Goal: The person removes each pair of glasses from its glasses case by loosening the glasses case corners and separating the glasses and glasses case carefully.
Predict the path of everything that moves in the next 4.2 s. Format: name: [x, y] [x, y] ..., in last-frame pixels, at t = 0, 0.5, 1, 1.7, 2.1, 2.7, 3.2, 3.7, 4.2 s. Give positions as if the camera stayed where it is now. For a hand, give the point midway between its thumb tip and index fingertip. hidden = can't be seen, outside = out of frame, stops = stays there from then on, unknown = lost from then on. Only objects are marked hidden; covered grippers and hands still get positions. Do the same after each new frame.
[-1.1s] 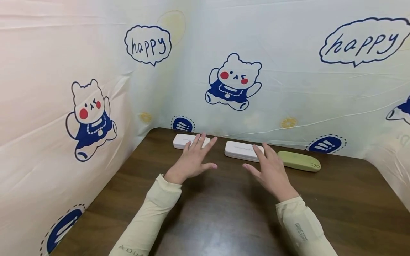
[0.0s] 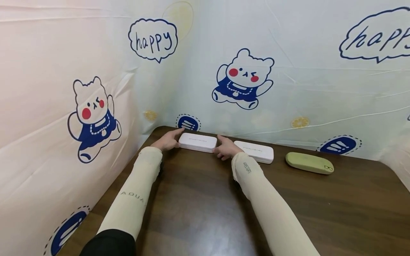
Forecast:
white glasses case: [197, 142] [197, 142] [197, 143] [196, 146] [200, 155] [219, 172] [239, 189] [251, 200] [253, 199]
left hand: [175, 136] [177, 139] [178, 139] [176, 145] [179, 153] [195, 170] [211, 188] [221, 197] [225, 198]
right hand: [210, 142] [206, 145] [205, 145] [205, 149] [209, 159] [229, 174] [249, 190] [262, 202] [263, 199]

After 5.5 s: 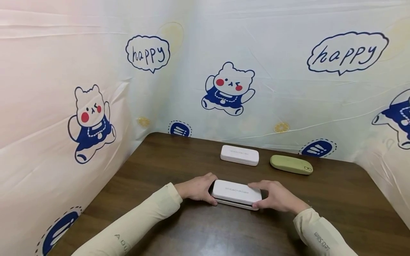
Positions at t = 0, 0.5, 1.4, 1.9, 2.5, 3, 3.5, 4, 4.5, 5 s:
clear-framed tinted glasses: hidden hidden [236, 195] [236, 195] [236, 195] [236, 195] [236, 195] [233, 193] [232, 195] [233, 186]
right hand: [244, 195] [245, 194] [246, 190] [246, 187] [247, 185] [248, 184] [235, 186] [228, 193] [228, 193] [231, 189]

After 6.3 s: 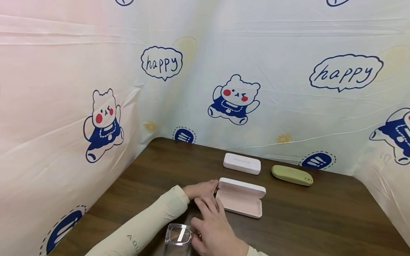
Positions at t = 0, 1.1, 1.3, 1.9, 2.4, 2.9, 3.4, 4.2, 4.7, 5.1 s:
white glasses case: [240, 198] [240, 198] [241, 198] [241, 197] [241, 198] [243, 193] [240, 198] [240, 197] [240, 190] [240, 188]
clear-framed tinted glasses: [190, 237] [169, 254] [170, 253] [171, 253] [169, 254] [175, 250] stops
left hand: [212, 199] [213, 202] [214, 202] [214, 201] [214, 201] [212, 199] [213, 201] [214, 199] [216, 185] [216, 183]
right hand: [190, 235] [168, 249] [168, 251] [168, 253] [168, 252] [207, 203] [247, 182] [251, 193] [249, 189] [251, 188]

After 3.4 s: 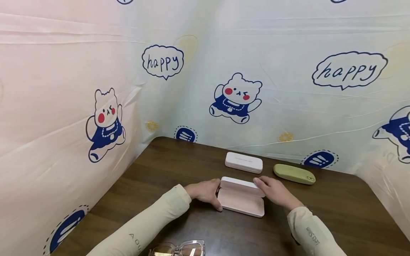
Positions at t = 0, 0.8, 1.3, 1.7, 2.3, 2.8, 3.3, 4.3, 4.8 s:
white glasses case: [242, 197] [242, 196] [242, 190] [242, 187] [241, 187] [241, 187] [241, 188] [242, 187] [244, 186]
left hand: [215, 201] [216, 198] [218, 185] [218, 183] [218, 182] [219, 182] stops
right hand: [249, 181] [253, 192] [251, 188] stops

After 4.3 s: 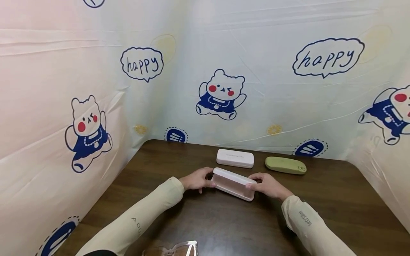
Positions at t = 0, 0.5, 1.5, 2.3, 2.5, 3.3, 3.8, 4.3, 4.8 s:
white glasses case: [233, 184] [235, 182] [233, 188] [230, 186] [220, 181] [193, 160] [185, 156] stops
left hand: [211, 180] [212, 179] [211, 187] [210, 183] [201, 177] [175, 156] [167, 153] stops
right hand: [242, 184] [242, 185] [240, 192] [236, 189] [227, 183] [197, 164] [189, 159] [190, 160] [194, 157]

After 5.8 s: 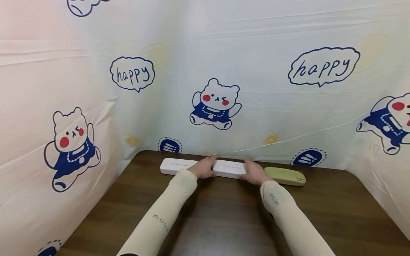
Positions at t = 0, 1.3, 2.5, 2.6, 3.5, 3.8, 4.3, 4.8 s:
white glasses case: [229, 169] [234, 175] [235, 197] [235, 199] [233, 214] stops
left hand: [211, 165] [214, 173] [213, 197] [212, 198] [210, 214] stops
right hand: [236, 167] [242, 176] [245, 198] [244, 201] [243, 216] stops

